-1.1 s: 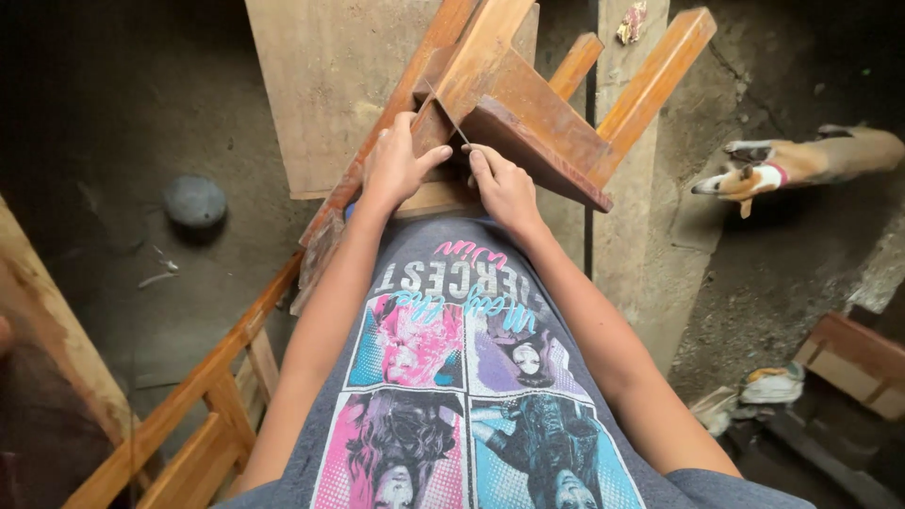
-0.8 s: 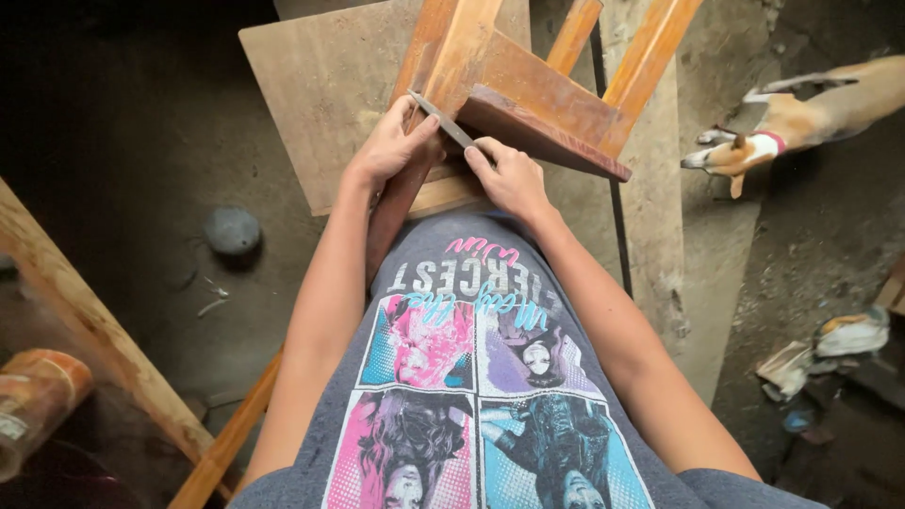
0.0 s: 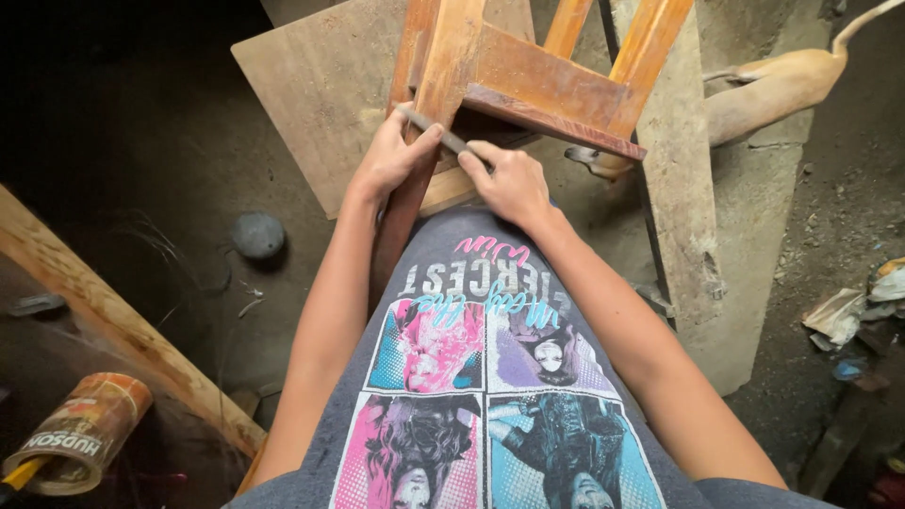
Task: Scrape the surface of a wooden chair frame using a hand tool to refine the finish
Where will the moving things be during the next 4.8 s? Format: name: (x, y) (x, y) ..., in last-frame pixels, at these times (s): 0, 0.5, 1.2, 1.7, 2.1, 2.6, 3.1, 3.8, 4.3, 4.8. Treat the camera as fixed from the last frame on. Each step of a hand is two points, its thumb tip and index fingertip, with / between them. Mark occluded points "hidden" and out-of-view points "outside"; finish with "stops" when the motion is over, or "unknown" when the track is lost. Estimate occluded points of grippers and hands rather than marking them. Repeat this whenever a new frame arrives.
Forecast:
metal knife: (447, 137) (454, 120) (462, 118) (465, 129) (471, 112) (472, 128) (464, 139) (472, 115) (466, 107) (462, 91)
left hand: (449, 127)/(435, 110) (448, 108)/(427, 124) (454, 100)/(435, 110) (459, 108)/(440, 106) (465, 91)/(433, 119) (462, 108)/(437, 112) (447, 133)/(433, 91) (462, 99)/(438, 117) (451, 93)/(420, 125) (409, 173)/(370, 145)
right hand: (463, 154)/(467, 145) (470, 137)/(477, 129) (477, 142)/(484, 130) (482, 148)/(484, 139) (485, 136)/(489, 131) (488, 150)/(494, 141) (485, 156)/(484, 149) (486, 138)/(484, 133) (480, 133)/(485, 132) (477, 119)/(485, 123)

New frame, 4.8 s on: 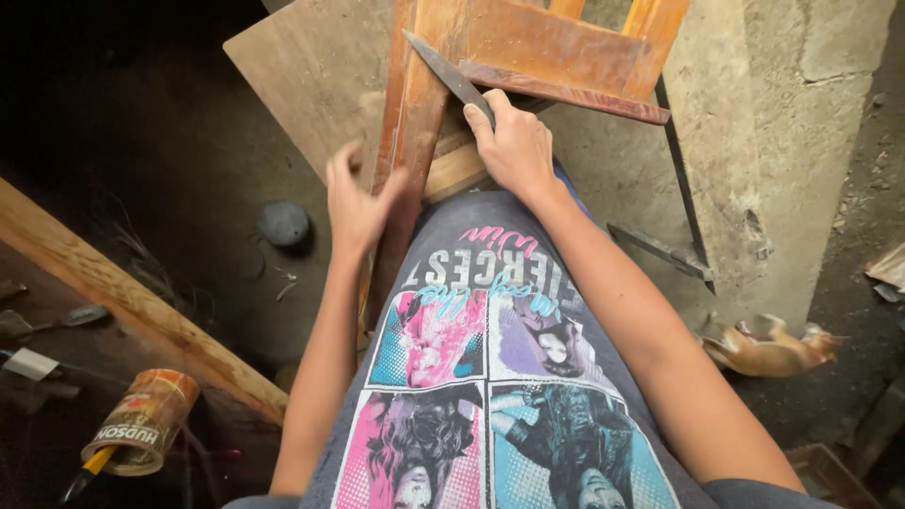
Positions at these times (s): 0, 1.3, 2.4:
metal knife: (455, 81) (474, 95) (456, 140)
left hand: (406, 175)/(366, 147) (416, 239)/(392, 235) (416, 241)/(387, 237)
right hand: (472, 110)/(484, 111) (478, 124)/(502, 145) (470, 156)/(495, 171)

